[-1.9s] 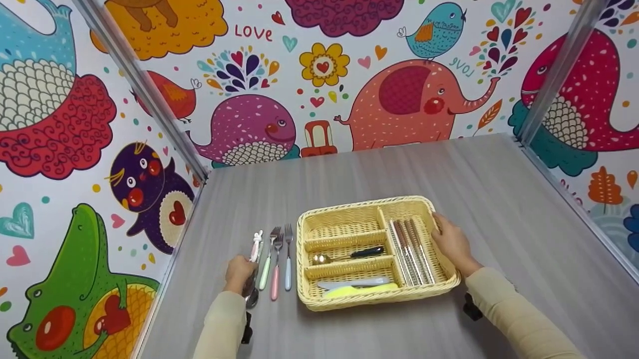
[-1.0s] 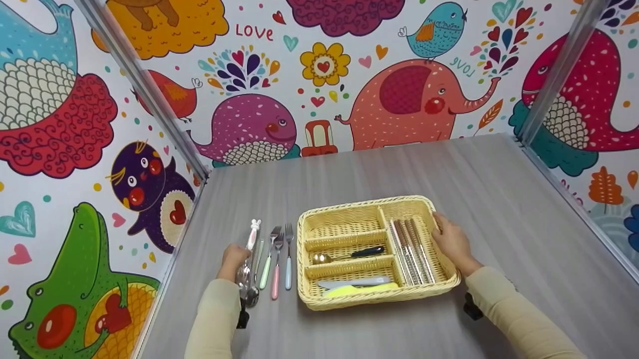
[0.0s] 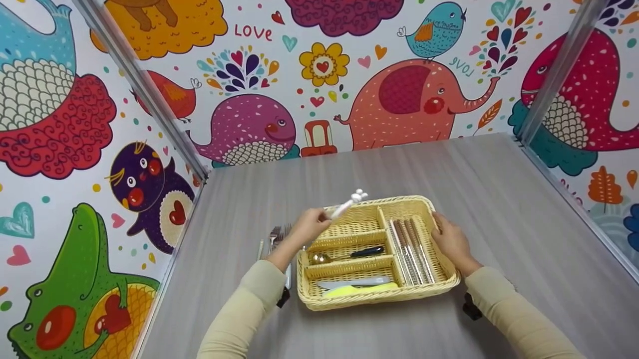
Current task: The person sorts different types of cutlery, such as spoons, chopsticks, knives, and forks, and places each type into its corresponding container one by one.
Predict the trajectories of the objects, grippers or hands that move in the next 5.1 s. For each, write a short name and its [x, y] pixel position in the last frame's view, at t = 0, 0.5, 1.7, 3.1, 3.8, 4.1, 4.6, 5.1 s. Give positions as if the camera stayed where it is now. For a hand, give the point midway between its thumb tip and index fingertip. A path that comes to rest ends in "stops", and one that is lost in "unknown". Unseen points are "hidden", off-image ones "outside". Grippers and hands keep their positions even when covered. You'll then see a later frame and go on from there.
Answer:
spoon with pink and white character handle: [330, 218] [351, 241] [353, 253] stops
slim metal spoon: [258, 263] [258, 263] [258, 263] [256, 268] [257, 266] [259, 261] [269, 228] [316, 217]
left hand: [329, 227] [344, 249] [343, 260] [255, 279] [257, 275] [256, 268] [272, 234] [318, 222]

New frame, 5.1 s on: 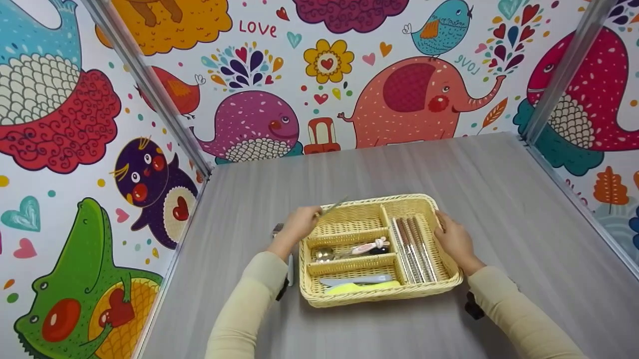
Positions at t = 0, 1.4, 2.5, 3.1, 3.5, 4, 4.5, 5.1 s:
slim metal spoon: [318, 214] [348, 249] stops
green-handled fork: [271, 256] [271, 256] [271, 256] [270, 255] [270, 255] [269, 247] [283, 212] [330, 206]
left hand: [321, 220] [348, 254] [284, 234] [266, 278] [270, 278] [267, 272] [278, 235] [313, 219]

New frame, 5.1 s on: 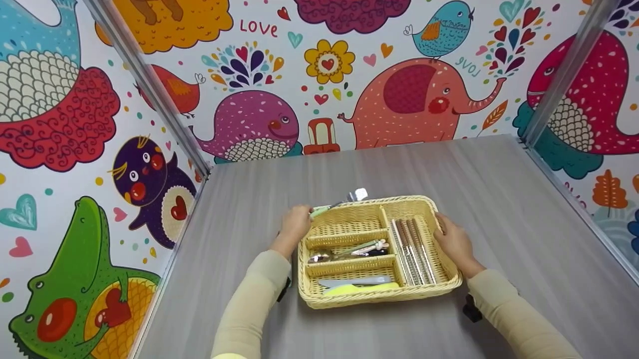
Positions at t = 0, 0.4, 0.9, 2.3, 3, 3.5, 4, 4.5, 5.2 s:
green-handled fork: [329, 207] [337, 221] [340, 231] stops
pink-handled fork: [276, 259] [276, 259] [276, 259] [276, 259] [276, 262] [275, 262] [278, 232] [314, 209] [336, 219]
left hand: [312, 220] [319, 226] [323, 234] [277, 243] [279, 287] [277, 285] [278, 244] [305, 221] [328, 225]

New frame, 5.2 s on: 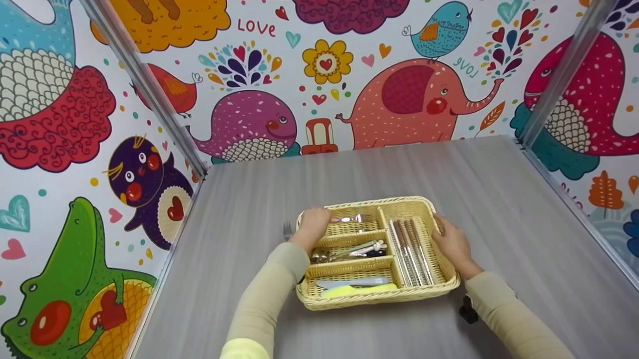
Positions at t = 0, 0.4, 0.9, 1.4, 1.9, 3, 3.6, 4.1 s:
blue-handled fork: [288, 231] [288, 231] [288, 231] [288, 231] [288, 231] [286, 259] [280, 254] [284, 224]

